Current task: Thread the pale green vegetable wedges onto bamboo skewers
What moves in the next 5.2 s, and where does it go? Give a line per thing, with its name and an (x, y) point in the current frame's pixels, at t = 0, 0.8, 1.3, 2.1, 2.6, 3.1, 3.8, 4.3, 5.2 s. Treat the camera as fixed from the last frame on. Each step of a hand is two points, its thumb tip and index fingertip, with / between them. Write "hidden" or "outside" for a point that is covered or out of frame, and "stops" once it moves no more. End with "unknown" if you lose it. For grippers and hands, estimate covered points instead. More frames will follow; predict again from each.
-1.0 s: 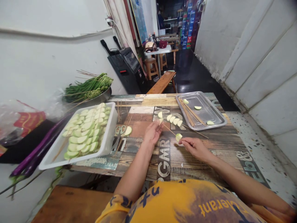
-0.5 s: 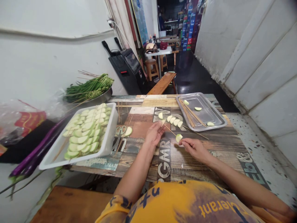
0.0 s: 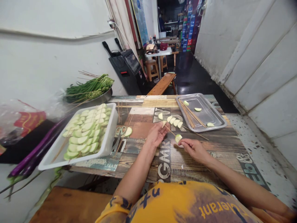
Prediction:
bamboo skewer with vegetable wedges: (175, 136) (179, 133) (188, 124) (177, 135) stops
pale green vegetable wedge: (164, 124) (179, 131) (189, 124) (176, 135) stops
pale green vegetable wedge: (161, 116) (161, 116) (161, 115) (161, 122) (163, 122) (163, 123) (163, 122) (165, 121) (167, 123)
left hand: (163, 123)/(164, 122) (178, 129)/(180, 131) (163, 117)/(159, 117) (161, 120)/(162, 118) (162, 121)/(163, 120) (162, 121)/(163, 120) (162, 121)/(163, 120) (164, 120)/(164, 119) (166, 120)/(167, 121)
right hand: (182, 143)/(179, 146) (182, 140)/(180, 144) (192, 133)/(188, 135) (184, 143)/(180, 147) stops

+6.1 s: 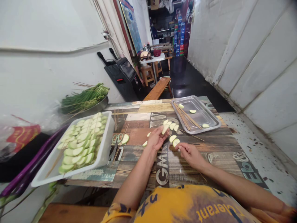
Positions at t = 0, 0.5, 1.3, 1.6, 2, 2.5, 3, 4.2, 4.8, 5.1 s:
bamboo skewer with vegetable wedges: (173, 139) (174, 137) (177, 133) (176, 133) (176, 134) (172, 138) stops
pale green vegetable wedge: (173, 139) (173, 136) (176, 132) (176, 133) (176, 134) (172, 138) stops
pale green vegetable wedge: (165, 129) (170, 131) (172, 128) (172, 128) (171, 129) (168, 133) stops
large pale green vegetable wedge: hidden (148, 149) (148, 149) (148, 149) (151, 146) (157, 125) (157, 125) (158, 125) (159, 126) (161, 126)
left hand: (163, 127)/(164, 127) (168, 129)/(169, 129) (150, 140)/(144, 140) (151, 148)/(144, 143) (154, 147)/(151, 143) (156, 123)/(158, 124) (155, 124)/(159, 124) (156, 124)/(160, 124) (158, 124)/(161, 125) (160, 124)/(162, 125)
right hand: (179, 146)/(176, 151) (179, 145)/(176, 149) (182, 141)/(179, 144) (182, 141)/(179, 145) (182, 143)/(179, 146) (180, 145)/(177, 149) stops

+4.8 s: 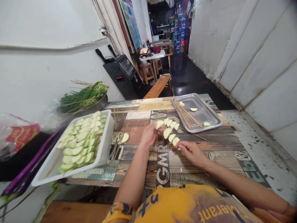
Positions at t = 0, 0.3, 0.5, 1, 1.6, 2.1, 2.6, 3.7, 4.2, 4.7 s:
bamboo skewer with vegetable wedges: (172, 138) (173, 137) (173, 137) (172, 137) (173, 137) (173, 134) (173, 135) (173, 131) (172, 129) (172, 132)
pale green vegetable wedge: (172, 138) (172, 137) (172, 137) (172, 137) (172, 136) (172, 133) (173, 135) (172, 131) stops
pale green vegetable wedge: (167, 133) (168, 132) (168, 132) (167, 132) (168, 131) (169, 128) (171, 130) (171, 126) (168, 125) (167, 126)
large pale green vegetable wedge: (159, 125) (161, 125) (162, 124) (162, 125) (164, 126) (164, 123) (165, 125) (166, 122) (164, 120) (163, 122)
left hand: (158, 122)/(161, 124) (160, 122)/(163, 123) (161, 123)/(163, 122) (161, 124)/(163, 123) (164, 124)/(165, 124) (166, 124)/(169, 124) (170, 127)/(173, 127) (169, 126)/(172, 124) (175, 129)/(179, 130) (171, 127)/(176, 127)

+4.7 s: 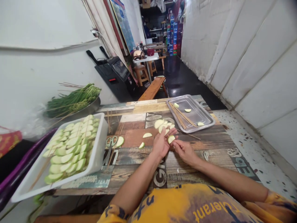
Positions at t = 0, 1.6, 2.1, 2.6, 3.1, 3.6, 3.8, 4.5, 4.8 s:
bamboo skewer with vegetable wedges: (168, 133) (172, 131) (172, 134) (175, 132) (173, 132) (173, 132) (173, 133) (167, 139) (170, 138)
pale green vegetable wedge: (167, 131) (172, 131) (172, 134) (175, 132) (173, 132) (173, 132) (173, 133) (167, 139) (170, 138)
pale green vegetable wedge: (162, 128) (169, 128) (169, 129) (172, 128) (170, 128) (170, 129) (169, 130) (163, 136) (166, 135)
large pale green vegetable wedge: (159, 124) (166, 123) (166, 126) (170, 124) (167, 125) (166, 126) (166, 126) (158, 132) (162, 131)
small pale green vegetable wedge: (142, 146) (142, 146) (142, 146) (142, 146) (142, 146) (142, 146) (142, 145) (148, 132) (151, 124)
left hand: (167, 128)/(171, 128) (154, 125)/(151, 120) unknown
right hand: (174, 143)/(172, 147) (177, 140)/(174, 143) (179, 140)/(175, 143) (179, 140)/(175, 142) (179, 139)/(175, 141) (178, 140)/(174, 142) (178, 141)/(174, 143) (176, 149)/(172, 150) (177, 146)/(173, 148)

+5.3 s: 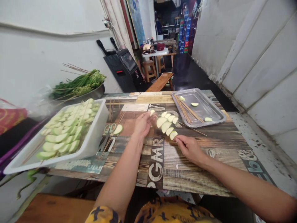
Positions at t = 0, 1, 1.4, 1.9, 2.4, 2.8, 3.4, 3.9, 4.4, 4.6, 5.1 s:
bamboo skewer with vegetable wedges: (169, 131) (171, 130) (177, 122) (171, 123) (176, 128) (174, 127) (174, 126) (172, 126) stops
pale green vegetable wedge: (169, 131) (171, 130) (177, 122) hidden hidden hidden (174, 126) (172, 126) stops
pale green vegetable wedge: (166, 126) (167, 126) (174, 117) (170, 122) (171, 122) (171, 121) (172, 121) (169, 122) (167, 123) stops
large pale green vegetable wedge: (161, 122) (163, 121) (171, 113) (168, 116) (169, 116) (169, 116) (170, 116) (165, 116) (163, 118) stops
small pale green vegetable wedge: (152, 112) (150, 112) (150, 117) (151, 123) (151, 123) (151, 123) (151, 123) (151, 123) hidden hidden hidden
pale green vegetable wedge: (182, 98) (182, 98) (182, 98) (182, 98) (181, 96) (181, 93) (180, 89) (148, 107) (155, 109) stops
left hand: (151, 113)/(151, 113) (149, 112)/(148, 112) (153, 118)/(155, 116) (207, 119)/(210, 116) (199, 103)/(198, 102) (186, 101)/(186, 100) (181, 86)/(183, 86) (154, 110)/(152, 104) (155, 110)/(156, 108) stops
right hand: (177, 140)/(174, 143) (178, 139)/(174, 142) (182, 131)/(176, 133) (178, 138)/(175, 138) (179, 136)/(175, 138) (178, 136)/(175, 138) (178, 135)/(175, 138) (179, 135)/(174, 138) (177, 137)/(173, 139) stops

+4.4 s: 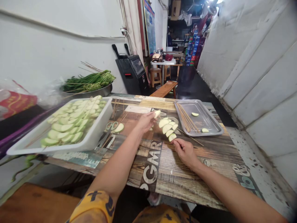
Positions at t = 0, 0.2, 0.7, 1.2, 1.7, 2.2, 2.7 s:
pale green vegetable wedge: (157, 113) (158, 114) (158, 114) (158, 115) (159, 115) (161, 116) (162, 117)
left hand: (157, 115)/(158, 113) (157, 115)/(158, 113) (157, 115)/(159, 113) (158, 115)/(159, 114) (160, 116)/(159, 116) (161, 117)/(160, 117) (162, 117)/(161, 118)

